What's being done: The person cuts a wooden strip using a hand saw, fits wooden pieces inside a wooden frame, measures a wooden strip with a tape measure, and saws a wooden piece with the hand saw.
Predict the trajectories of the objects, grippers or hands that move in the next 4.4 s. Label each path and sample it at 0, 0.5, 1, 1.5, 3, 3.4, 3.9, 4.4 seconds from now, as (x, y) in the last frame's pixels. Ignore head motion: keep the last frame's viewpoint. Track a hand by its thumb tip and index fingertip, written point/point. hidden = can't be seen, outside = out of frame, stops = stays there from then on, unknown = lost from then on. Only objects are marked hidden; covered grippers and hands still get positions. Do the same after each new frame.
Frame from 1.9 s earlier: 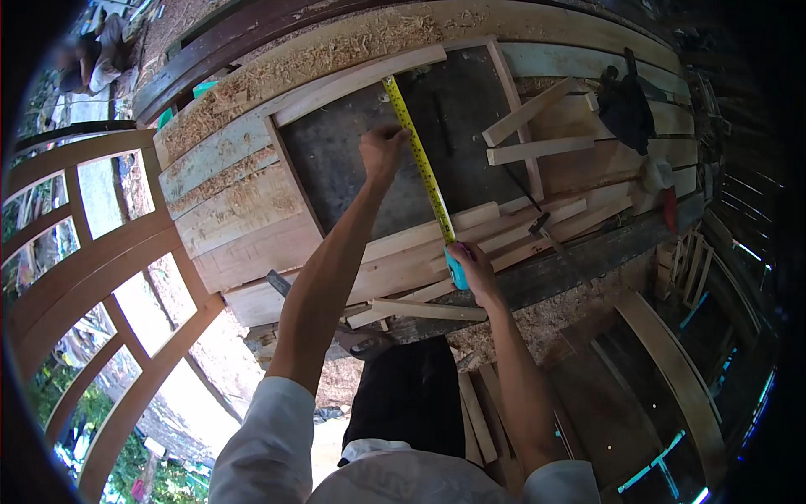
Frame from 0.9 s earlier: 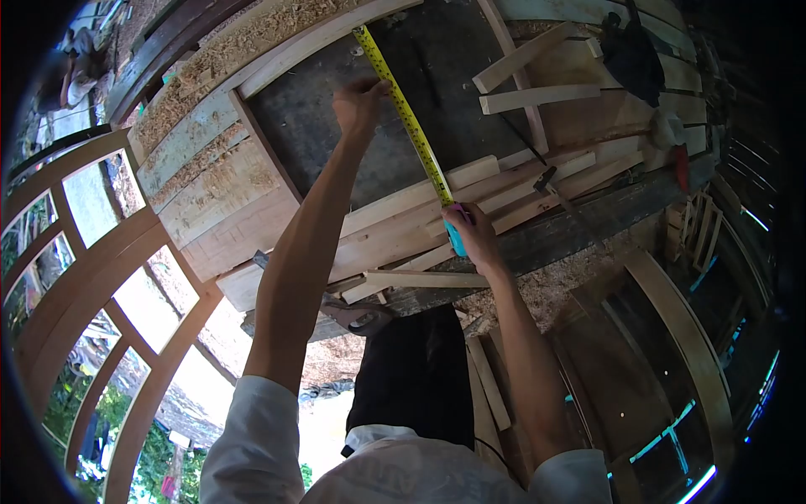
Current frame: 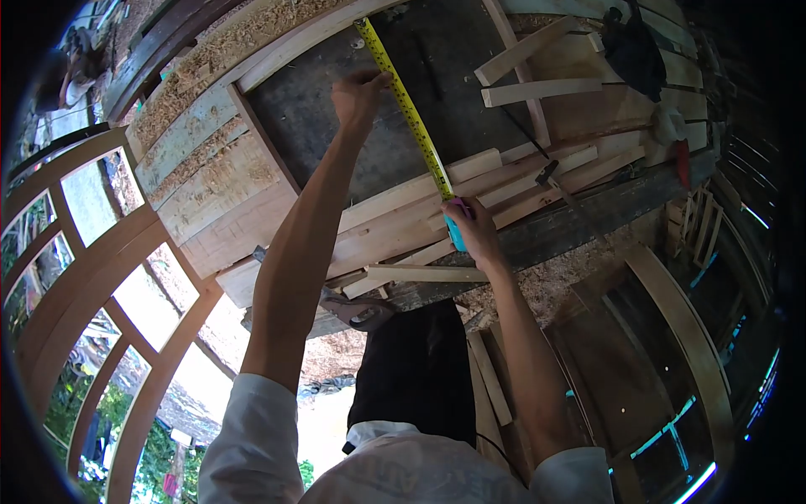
teal and pink tape measure: (456, 228) (457, 228) (459, 228) (459, 227) (559, 407) (556, 426) (556, 426) (565, 429)
yellowish wooden strip: (426, 273) (426, 273) (426, 273) (426, 273) (580, 394) (601, 447) (580, 447) (590, 497)
left hand: (389, 75)/(382, 74) (390, 74)/(383, 73) (389, 73)/(384, 72) (389, 73)/(382, 73) (584, 372)/(593, 345) (600, 418)/(619, 403) (591, 419)/(614, 396) (593, 487)/(630, 469)
right hand: (444, 204)/(449, 209) (445, 204)/(452, 205) (446, 204)/(452, 195) (446, 204)/(452, 195) (570, 404)/(559, 393) (568, 426)/(555, 413) (566, 427)/(553, 413) (573, 435)/(569, 413)

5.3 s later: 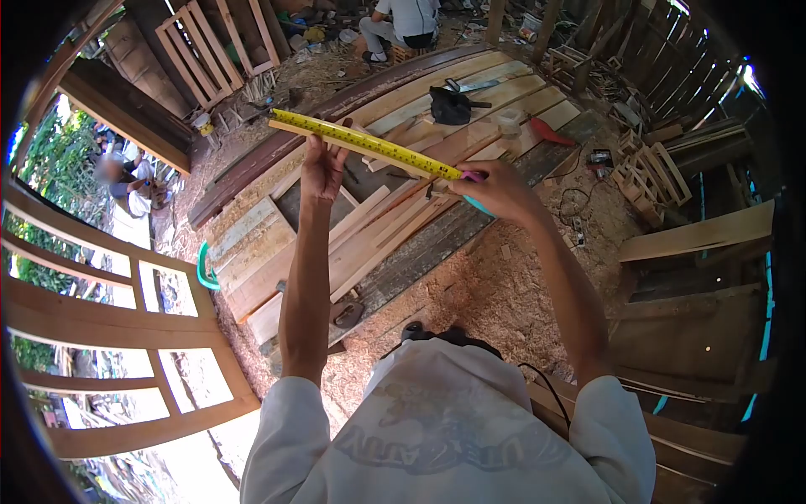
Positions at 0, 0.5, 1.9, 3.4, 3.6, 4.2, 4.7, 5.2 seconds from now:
teal and pink tape measure: (476, 192) (469, 183) (491, 196) (489, 249) (468, 250) (427, 231) (435, 231) (435, 231)
yellowish wooden strip: (359, 149) (343, 144) (367, 144) (354, 252) (357, 259) (348, 229) (357, 187) (361, 177)
left hand: (310, 137)/(324, 121) (293, 134)/(304, 118) (307, 123)/(340, 115) (323, 246)/(325, 242) (327, 253)/(329, 250) (323, 226)/(327, 228) (339, 182)/(344, 187) (349, 231)/(341, 216)
right hand: (453, 188)/(461, 174) (445, 183)/(449, 166) (470, 190)/(480, 173) (485, 213)/(478, 240) (456, 222)/(459, 244) (417, 236)/(422, 219) (378, 182)/(377, 194) (376, 191)/(375, 194)

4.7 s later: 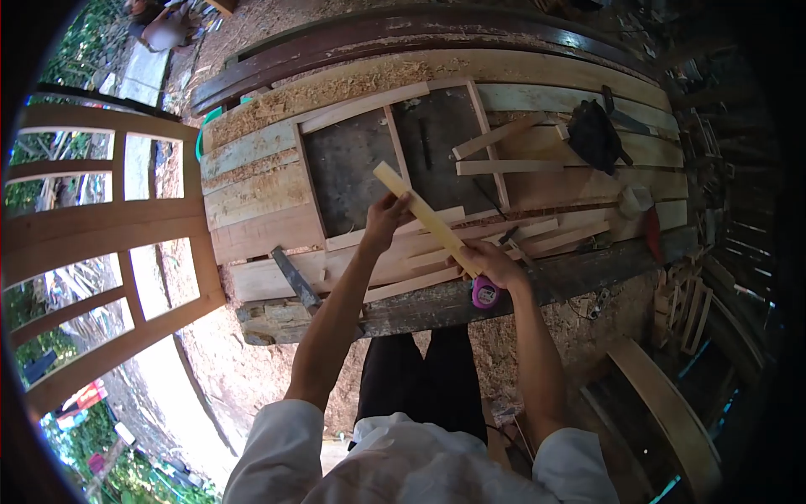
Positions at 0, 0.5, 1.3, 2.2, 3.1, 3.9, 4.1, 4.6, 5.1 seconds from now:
yellowish wooden strip: (428, 219) (441, 200) (409, 158) (404, 151) (402, 155) stops
left hand: (405, 193)/(408, 194) (387, 243)/(385, 219) (411, 234)/(408, 214) (414, 223)/(409, 213) (411, 223)/(408, 216) (406, 217)/(398, 204) (403, 193)/(378, 166) (425, 230)/(407, 176) unknown
right hand: (461, 247)/(449, 251) (451, 246)/(446, 236) (415, 195)/(420, 193) (408, 187)/(413, 185) (402, 195)/(411, 192) (415, 160)/(420, 151) (401, 104)/(391, 88) (393, 96)/(372, 93) (391, 97)/(372, 92)

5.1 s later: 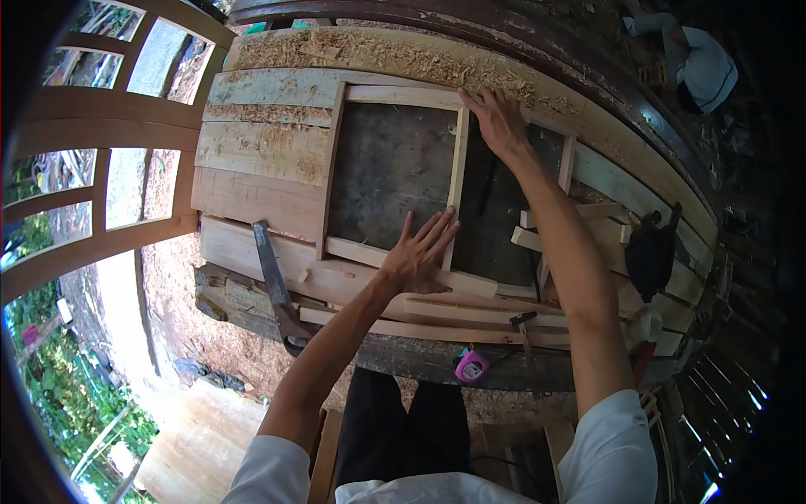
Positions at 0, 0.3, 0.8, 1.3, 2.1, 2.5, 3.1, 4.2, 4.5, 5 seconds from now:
yellowish wooden strip: (457, 186) (457, 186) (456, 188) (457, 189) (455, 189) (469, 212) (415, 399) (228, 381) (216, 326) (233, 321)
hand saw with wooden handle: (276, 289) (276, 289) (276, 289) (276, 289) (276, 289) (276, 289) (276, 289) (276, 289) (285, 296) (297, 318)
right hand: (482, 108)/(461, 90) (470, 115)/(463, 90) (453, 124)/(463, 90) (453, 124)/(462, 92) (454, 254)/(469, 241) (483, 280)/(489, 273) (487, 421)/(484, 416) (303, 384)/(306, 376) (279, 346)/(291, 340) (309, 383)/(305, 387)

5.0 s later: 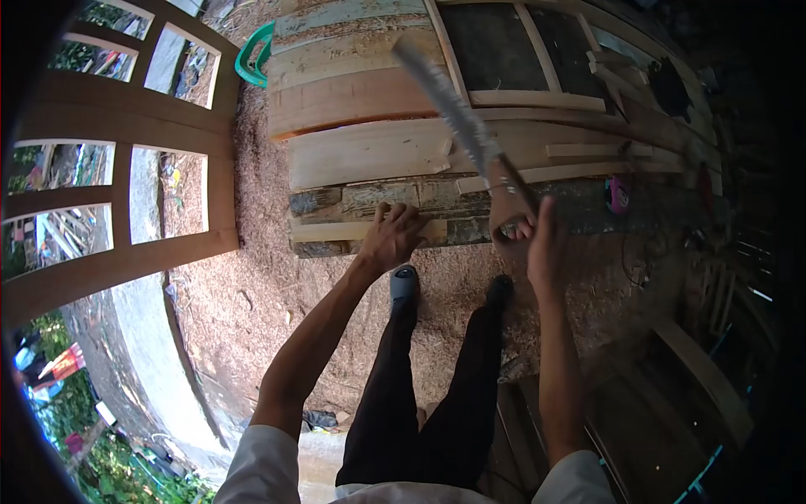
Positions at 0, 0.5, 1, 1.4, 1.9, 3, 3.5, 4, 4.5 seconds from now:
yellowish wooden strip: (369, 231) (416, 228) (408, 238) (351, 230) (354, 224) (346, 229) stops
hand saw with wooden handle: (482, 151) (523, 237) (505, 269) (489, 258) (437, 239) (433, 236) (422, 237) (409, 249) (411, 248)
left hand: (422, 239)/(428, 215) (467, 240)/(468, 217) (470, 255)/(476, 235) (395, 239)/(398, 221) (403, 226)/(386, 193) (397, 217)/(389, 199) (406, 220)/(403, 211) stops
right hand: (540, 201)/(528, 228) (525, 306)/(519, 322) (514, 332)/(509, 345) (494, 324)/(487, 340) (430, 297)/(429, 315) (426, 294)/(422, 308) (422, 297)/(416, 314) (408, 306)/(411, 311) (413, 306)/(412, 323)

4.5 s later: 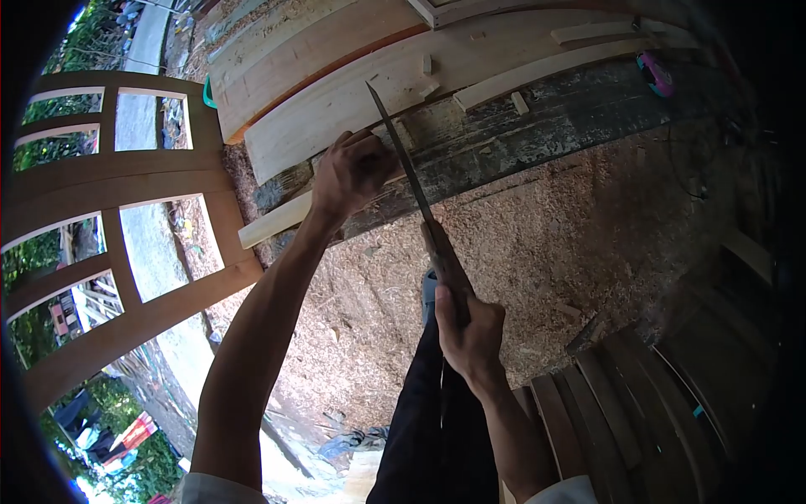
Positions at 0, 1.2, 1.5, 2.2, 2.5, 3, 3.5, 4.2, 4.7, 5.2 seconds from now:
hand saw with wooden handle: (423, 208) (419, 193) (433, 226) (434, 232) (409, 174) (434, 238) (453, 192) (431, 222) (415, 190) (436, 242)
right hand: (441, 290)/(450, 314) (437, 267)/(447, 300) (451, 304)/(457, 333) (445, 308)/(449, 320) (423, 252)/(433, 281) (449, 314)/(451, 328) (474, 269)/(467, 301) (444, 301)/(447, 310) (425, 268)/(432, 289) (450, 317)/(447, 326)

